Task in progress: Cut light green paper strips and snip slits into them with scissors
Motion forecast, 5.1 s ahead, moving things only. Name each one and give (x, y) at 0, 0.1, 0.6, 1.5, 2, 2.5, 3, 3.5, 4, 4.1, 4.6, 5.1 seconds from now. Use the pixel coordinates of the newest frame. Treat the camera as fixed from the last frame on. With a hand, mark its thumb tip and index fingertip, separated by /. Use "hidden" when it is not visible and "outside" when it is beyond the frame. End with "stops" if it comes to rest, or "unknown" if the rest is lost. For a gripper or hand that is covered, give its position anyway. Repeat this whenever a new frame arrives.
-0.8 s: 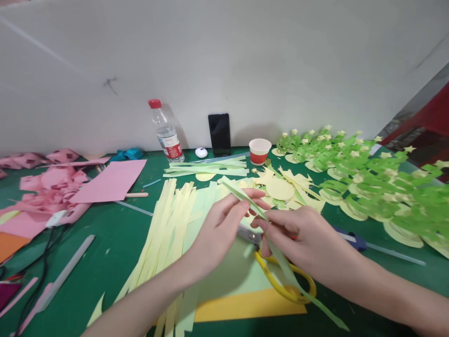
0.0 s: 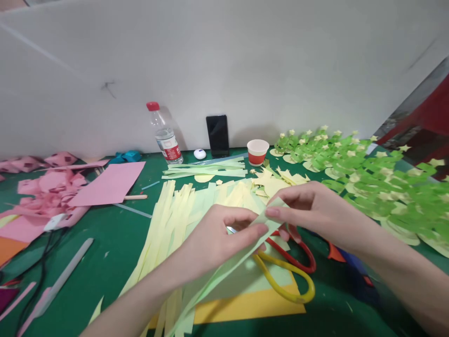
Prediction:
light green paper strip: (228, 266) (228, 262) (260, 201) (268, 204) (266, 205) (262, 206) (262, 212) (254, 199) (261, 217) (262, 219) (253, 203) (263, 216)
left hand: (269, 224)/(267, 255) (268, 224)/(268, 252) (240, 232)/(233, 250) (265, 215)/(269, 203) (256, 210)/(263, 205) (246, 208)/(253, 218) (254, 214)/(258, 223) (239, 208)/(244, 215) (257, 220)/(261, 231) (259, 224)/(263, 234) (238, 208)/(241, 224) (254, 217)/(260, 230)
right hand: (261, 220)/(273, 230) (262, 219)/(279, 229) (353, 130)/(360, 141) (266, 210)/(252, 214) (272, 213)/(271, 206) (303, 188)/(305, 201) (279, 204)/(270, 209) (320, 170)/(310, 180) (268, 213)/(260, 225) (271, 215)/(264, 229) (318, 179)/(323, 194) (276, 209)/(269, 220)

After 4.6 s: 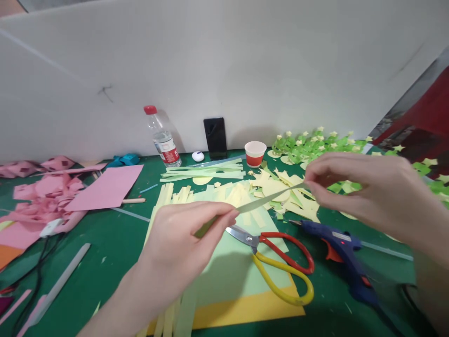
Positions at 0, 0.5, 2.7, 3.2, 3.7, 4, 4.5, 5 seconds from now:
light green paper strip: (249, 206) (259, 218) (265, 230) (261, 229) (269, 212) (271, 200) (305, 227) (315, 224)
left hand: (234, 211)/(238, 227) (251, 220)/(257, 233) (248, 228)/(254, 238) (248, 226)/(253, 236) (232, 212)/(232, 222) (226, 202)/(227, 208) (259, 226)/(267, 231) (225, 194)/(228, 195)
right hand: (313, 181)/(318, 196) (272, 211)/(265, 223) unknown

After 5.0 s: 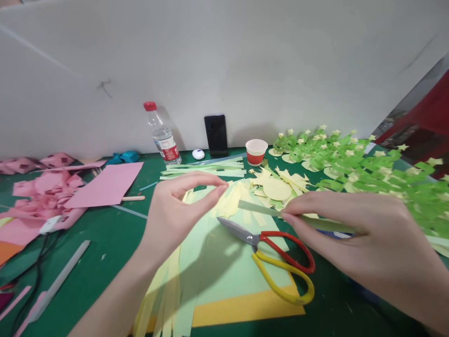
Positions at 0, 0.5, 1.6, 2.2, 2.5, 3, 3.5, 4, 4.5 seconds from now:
light green paper strip: (319, 224) (268, 225) (282, 215) (279, 200) (280, 207) (267, 215) (251, 212) (239, 201) (225, 201)
left hand: (225, 192)/(229, 193) (260, 221)/(268, 231) (249, 216)/(255, 225) (209, 181)/(209, 188) (219, 176)/(220, 161) (259, 197)/(259, 254) (261, 209)/(252, 246) (237, 191)/(237, 213) (262, 221)/(268, 230)
right hand: (297, 209)/(287, 234) (285, 218)/(276, 244) (291, 214)/(287, 227) (296, 205)/(307, 219) (278, 208)/(290, 219) (260, 214)/(268, 222) (253, 220)/(263, 228) (261, 225)/(272, 229) (275, 233)/(277, 243)

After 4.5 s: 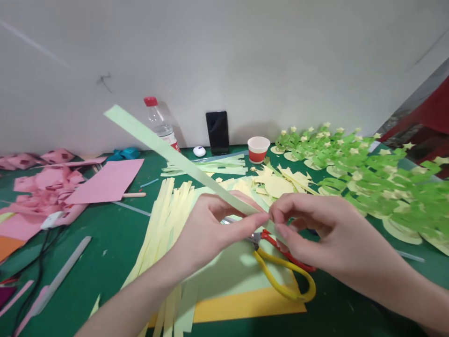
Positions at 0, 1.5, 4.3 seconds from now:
light green paper strip: (228, 198) (235, 198) (315, 172)
left hand: (266, 219)/(273, 228) (273, 220)/(272, 228) (256, 241)/(254, 231)
right hand: (279, 231)/(282, 242) (274, 222)/(279, 256) (313, 179)/(312, 193)

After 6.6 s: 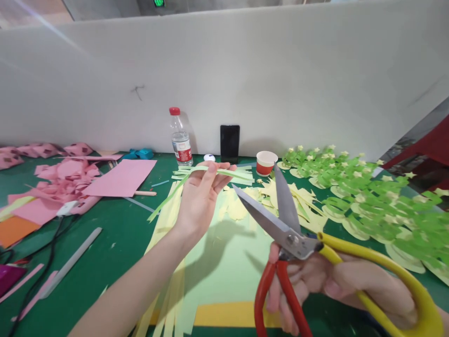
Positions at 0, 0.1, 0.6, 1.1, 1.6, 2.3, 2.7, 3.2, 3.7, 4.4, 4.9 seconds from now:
light green paper strip: (200, 169) (202, 170) (213, 173) (216, 175) (230, 190) (239, 194) (239, 192) (236, 190) (195, 156) (233, 184) (269, 198)
scissors with red and yellow handles: (298, 248) (298, 244) (298, 240) (300, 244) (300, 243) (300, 249) (295, 247) (294, 246) (289, 250) (264, 256) (264, 256)
left hand: (224, 160)/(218, 167) (228, 162)/(223, 170) (224, 164)/(232, 171) (217, 162)/(238, 170) (254, 190)/(253, 187) (268, 213)/(263, 209) (264, 210)/(261, 207) (265, 212)/(261, 206) (208, 156)/(203, 161) (254, 190)/(250, 190) (286, 255)/(260, 268)
right hand: (321, 284)/(288, 308) (319, 281)/(291, 310) (319, 283)/(292, 318) (303, 274)/(299, 321) (305, 274)/(293, 311) (301, 275)/(266, 250) (290, 260)/(271, 251) (289, 256)/(275, 245) (277, 260)/(271, 258) (269, 233)/(259, 224) (285, 197)/(306, 222)

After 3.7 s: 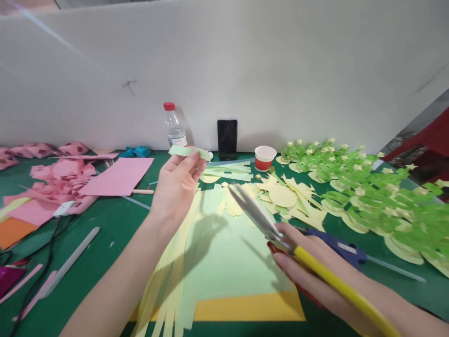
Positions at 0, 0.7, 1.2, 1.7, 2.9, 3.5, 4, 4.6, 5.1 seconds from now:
light green paper strip: (189, 152) (229, 180) (266, 194) (247, 200) (268, 230) (282, 224) (288, 239) (277, 255) (282, 246)
scissors with red and yellow handles: (288, 246) (262, 253) stops
left hand: (203, 152)/(198, 156) (251, 186)/(247, 186) (284, 252)/(256, 266) (239, 193)/(263, 204) (272, 217)/(273, 216) (300, 254)/(292, 271) outside/(245, 327) (268, 215)/(264, 261) (271, 215)/(258, 249)
right hand: (275, 256)/(270, 254) (267, 229)/(257, 221) (283, 192)/(304, 217) (271, 176)/(291, 209) (263, 160)/(267, 174) (267, 172)/(279, 182) (274, 167)/(289, 177) (270, 211)/(281, 239) (272, 205)/(289, 233)

